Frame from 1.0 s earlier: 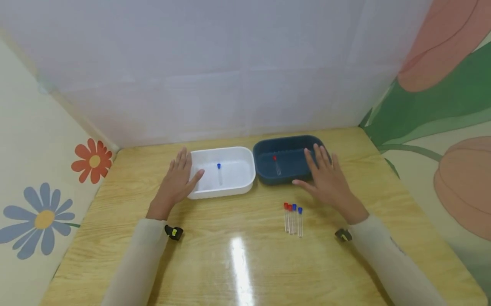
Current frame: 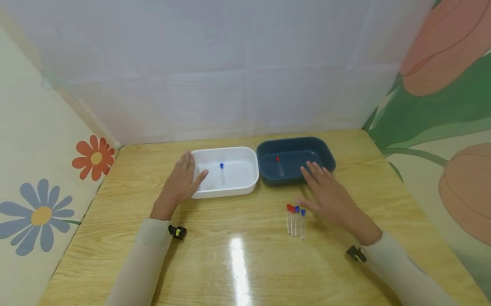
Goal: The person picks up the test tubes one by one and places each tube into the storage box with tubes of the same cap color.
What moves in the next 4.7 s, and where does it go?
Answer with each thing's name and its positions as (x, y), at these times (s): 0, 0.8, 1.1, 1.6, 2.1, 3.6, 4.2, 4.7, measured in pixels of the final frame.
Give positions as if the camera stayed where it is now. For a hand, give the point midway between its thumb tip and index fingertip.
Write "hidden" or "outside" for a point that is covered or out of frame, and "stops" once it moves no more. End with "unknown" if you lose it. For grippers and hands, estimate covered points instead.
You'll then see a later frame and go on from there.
clear test tube with blue cap: (303, 224) (303, 224) (303, 224) (303, 224) (304, 225) (288, 204) (276, 193) (268, 187)
right hand: (291, 184) (297, 203) (296, 212) (295, 222) (294, 222) (279, 203) (268, 192) (260, 185)

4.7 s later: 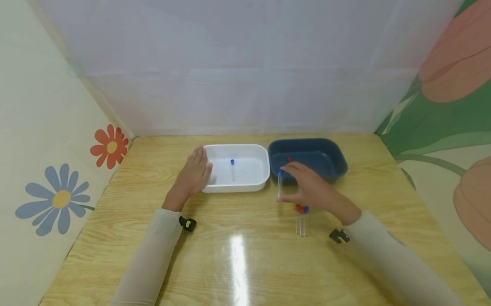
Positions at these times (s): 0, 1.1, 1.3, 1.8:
clear test tube with blue cap: (280, 185) (265, 174) (263, 172) (259, 169)
right hand: (271, 183) (256, 174) (255, 172) (251, 169)

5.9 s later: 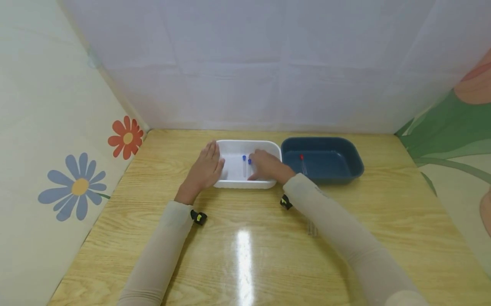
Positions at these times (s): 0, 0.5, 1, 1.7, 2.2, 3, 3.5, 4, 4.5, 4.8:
right hand: (241, 172) (240, 167) (242, 164) (244, 164) (249, 168) (264, 174) (273, 180) (280, 186) (288, 193) (292, 197)

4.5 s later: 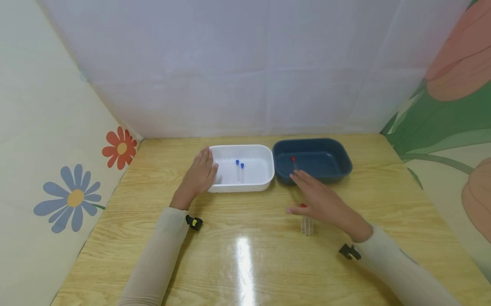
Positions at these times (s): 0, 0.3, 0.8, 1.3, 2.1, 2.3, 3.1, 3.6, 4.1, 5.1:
clear test tube with blue cap: (311, 224) (311, 224) (311, 224) (311, 224) (311, 224) (311, 224) (310, 223) (311, 221) (310, 214) (302, 202)
right hand: (281, 193) (285, 197) (295, 203) (302, 209) (303, 220) (303, 220) (301, 220) (302, 217) (302, 213) (294, 199)

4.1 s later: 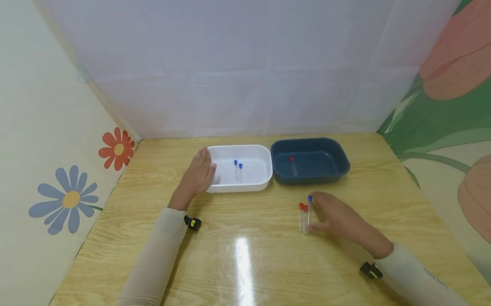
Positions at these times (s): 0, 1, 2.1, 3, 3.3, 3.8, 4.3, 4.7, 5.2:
clear test tube with blue cap: (309, 212) (301, 200) (288, 192) (277, 186) (274, 183) (269, 179) (263, 174) (261, 169) (258, 166)
right hand: (301, 212) (293, 198) (280, 189) (269, 184) (266, 182) (261, 178) (255, 174) (253, 169) (249, 165)

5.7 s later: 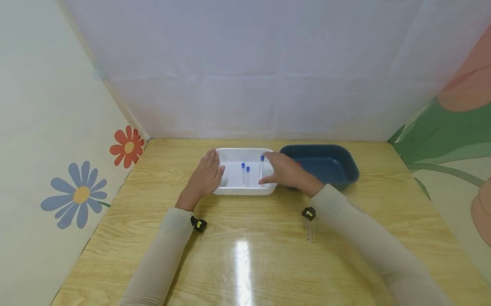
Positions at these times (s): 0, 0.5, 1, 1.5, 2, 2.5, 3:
clear test tube with blue cap: (262, 169) (258, 171) (254, 173) stops
right hand: (253, 168) (249, 171) (246, 173) (247, 177) (248, 179) (246, 180) (240, 168)

